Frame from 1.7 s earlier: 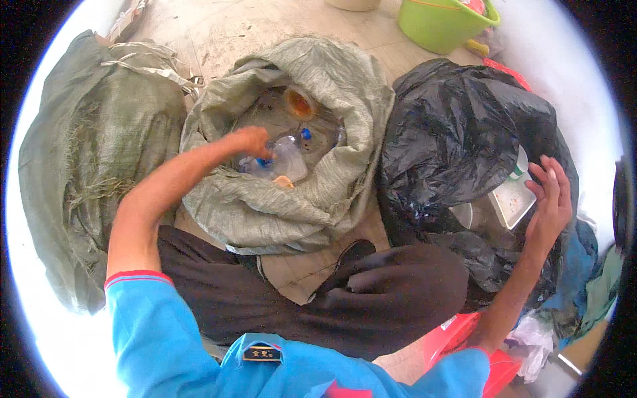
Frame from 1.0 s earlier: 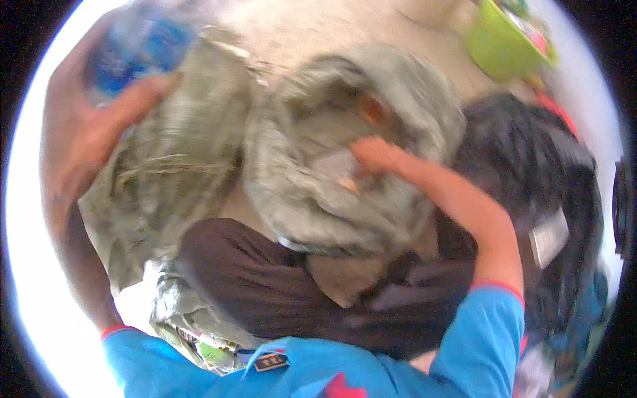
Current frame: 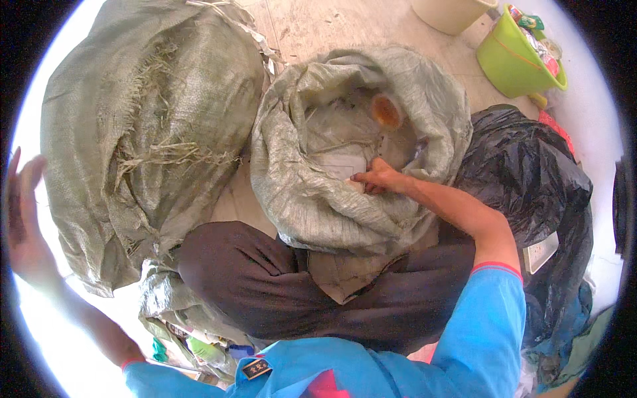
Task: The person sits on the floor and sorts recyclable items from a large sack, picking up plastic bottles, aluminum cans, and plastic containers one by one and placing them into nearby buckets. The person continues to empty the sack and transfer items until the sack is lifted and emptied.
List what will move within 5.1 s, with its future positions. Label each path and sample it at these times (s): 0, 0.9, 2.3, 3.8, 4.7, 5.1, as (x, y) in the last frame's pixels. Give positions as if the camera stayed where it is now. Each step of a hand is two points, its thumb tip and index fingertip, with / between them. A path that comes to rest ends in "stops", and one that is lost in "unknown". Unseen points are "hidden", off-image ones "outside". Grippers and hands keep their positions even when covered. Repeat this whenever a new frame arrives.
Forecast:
orange plastic tray: (354, 185) (330, 194) (353, 151) (355, 153) (292, 171) (217, 217)
clear rectangular plastic container: (340, 165) (329, 176) (378, 133) hidden hidden hidden
right hand: (352, 179)/(365, 182) (343, 189)/(352, 190) (402, 140)/(406, 144) (388, 148)/(394, 137) (363, 175)/(363, 166) (321, 133)/(309, 105)

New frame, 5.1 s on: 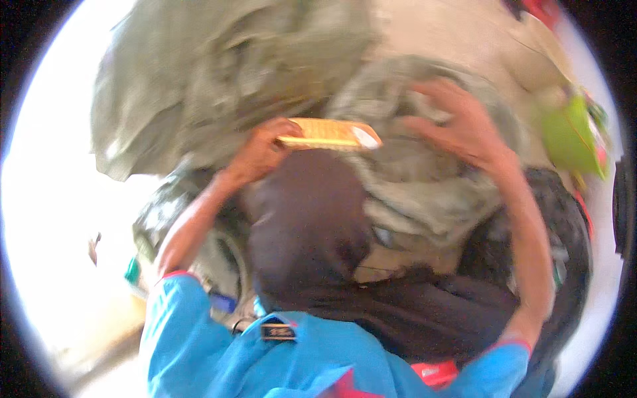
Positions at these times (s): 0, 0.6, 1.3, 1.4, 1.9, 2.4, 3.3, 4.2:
open grey-green woven sack: (426, 151) (426, 151) (425, 154) (429, 155) (436, 149) (425, 145) (435, 134) (428, 132)
orange plastic tray: (328, 134) (169, 267) (159, 247) (160, 239) stops
large clear plastic container: hidden hidden hidden hidden hidden (473, 141) (473, 141) (459, 142)
left hand: (305, 152)/(304, 137) (181, 276)/(180, 279) (176, 259)/(173, 257) (197, 233)/(197, 230) (400, 131)/(418, 88) (398, 76)/(397, 81) (364, 17)/(384, 23) (360, 24)/(377, 28)
right hand: (424, 120)/(422, 92) (473, 144)/(473, 145) (470, 170)/(479, 166) (480, 165)/(490, 160) (506, 136)/(525, 130) (490, 146)/(501, 148) (500, 133)/(510, 132) (445, 129)/(456, 105)

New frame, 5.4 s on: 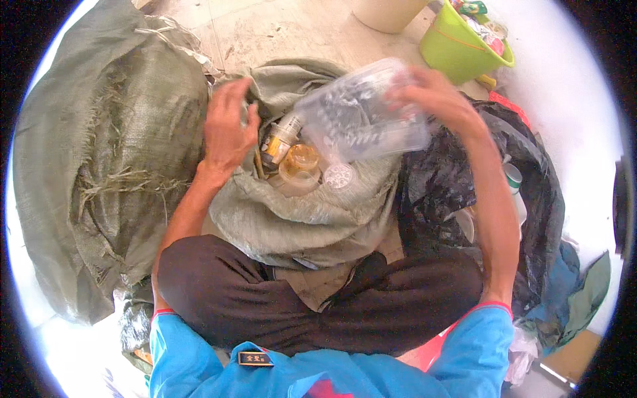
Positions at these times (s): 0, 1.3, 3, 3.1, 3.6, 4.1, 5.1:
round plastic tub with orange residue: (301, 165) (306, 165) (306, 170) (307, 165) (345, 110) (535, 198) hidden
clear plastic takeaway box: hidden hidden (311, 174) (311, 170) (328, 116) (488, 122) (505, 220)
left hand: (251, 112)/(245, 83) (300, 191)/(287, 166) (293, 176)/(293, 174) (294, 169)/(294, 167) (298, 94)/(306, 91) (436, 58)/(436, 55) (268, 138)/(259, 129)
right hand: (400, 92)/(395, 87) (341, 180)/(341, 157) (313, 151)/(320, 161) (314, 146)/(317, 157) (366, 89)/(347, 92) (552, 213)/(541, 190) (509, 186)/(504, 176)

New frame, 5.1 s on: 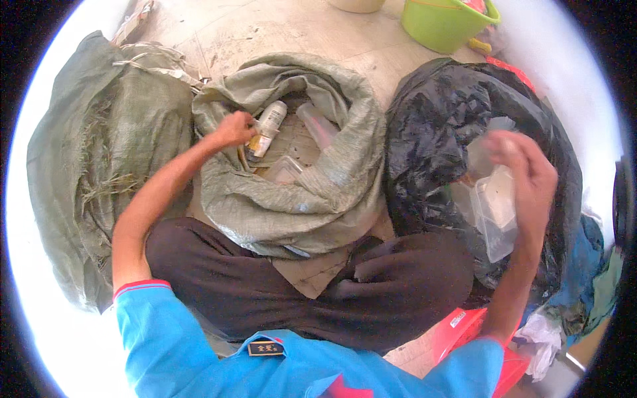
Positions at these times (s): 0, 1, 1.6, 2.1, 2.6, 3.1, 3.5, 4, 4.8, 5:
yellow and white aluminum can: (266, 129) (288, 137) (318, 86) (303, 86) outside hidden hidden hidden hidden hidden
small clear plastic cup: hidden hidden (278, 151) (282, 150) (288, 148) (289, 126) (293, 131) (552, 173) hidden hidden
tall plastic drink cup with red straw: (317, 125) (317, 125) (317, 125) (317, 125) (317, 125) (317, 125) (317, 125) (317, 125) (315, 124) (329, 127)
clear food box with round yellowish lid: (285, 171) (285, 171) (285, 171) (285, 171) (285, 171) (285, 171) (287, 171) (290, 170) (293, 185) (294, 189)
left hand: (259, 131)/(251, 124) (277, 158)/(275, 128) (269, 162)/(262, 151) (280, 162)/(273, 153) (286, 161)/(282, 158) (289, 145)/(292, 137) (297, 155)/(303, 141) (285, 185)/(278, 171) (292, 209)/(289, 195) (298, 222)/(300, 204)
right hand: (504, 145)/(497, 136) (313, 144)/(298, 119) (328, 98)/(326, 81) (304, 92)/(317, 93) outside (298, 133)/(308, 104) (292, 155)/(300, 111) (558, 179)/(567, 173) (314, 142)/(330, 125) (328, 149)/(345, 129)

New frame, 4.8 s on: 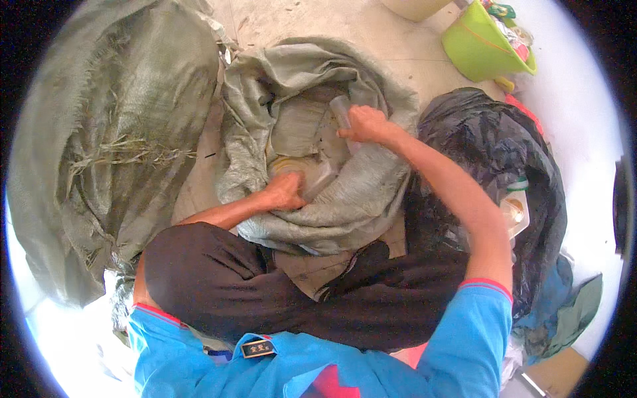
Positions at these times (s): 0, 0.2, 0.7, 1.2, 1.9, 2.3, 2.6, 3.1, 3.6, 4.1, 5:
tall plastic drink cup with red straw: (345, 119) (352, 124) (328, 141) (327, 162) (339, 137) (361, 79) (385, 66) (434, 42) (531, 254) (526, 210) (514, 208)
clear food box with round yellowish lid: (307, 176) (309, 182) (296, 169) (296, 173) (313, 180) (293, 125) (290, 97) (311, 74) (518, 146) (493, 178) hidden
left hand: (300, 201)/(298, 185) (308, 216)/(311, 198) (281, 188)/(272, 163) (287, 193)/(274, 154) (296, 202)/(290, 172) (283, 140)/(272, 120) (269, 98)/(271, 98) (281, 64)/(291, 64) (544, 137)/(527, 129) (496, 178)/(501, 162) (317, 251)/(326, 243)
right hand: (341, 138)/(358, 123) (348, 146)/(366, 129) (344, 163)/(348, 146) (341, 182)/(348, 168) (349, 157)/(357, 146) (360, 94)/(366, 99) (388, 53)/(379, 71) (450, 34)/(426, 31) (541, 255)/(532, 238) (512, 211)/(513, 214) (328, 165)/(334, 161)

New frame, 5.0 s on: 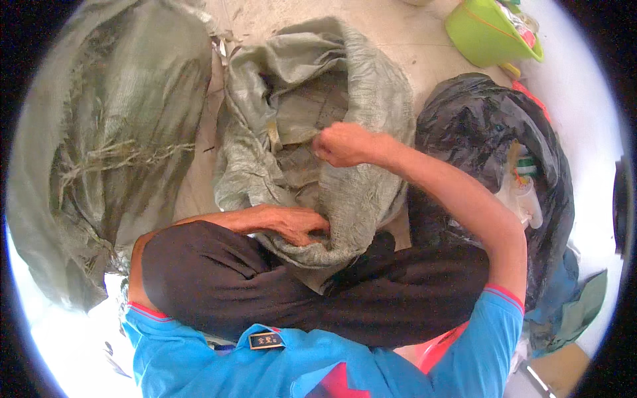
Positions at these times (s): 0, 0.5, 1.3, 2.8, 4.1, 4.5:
open grey-green woven sack: (314, 144) (323, 143) (316, 146) (316, 146) (328, 144) (323, 149)
clear water bottle with blue label: hidden (357, 169) (323, 171) (205, 66) hidden hidden
clear plastic cup with pink print: hidden (379, 163) (345, 158) (536, 234) hidden hidden
left hand: (320, 244)/(329, 236) (329, 201)/(332, 182) (327, 206)/(324, 195) (159, 16)/(221, 15) (35, 235)/(43, 164) (310, 197)/(314, 188)
right hand: (328, 156)/(334, 151) (395, 190)/(399, 179) (340, 184)/(347, 159) (547, 226)/(549, 224) (321, 200)/(320, 190) (331, 228)/(331, 219)

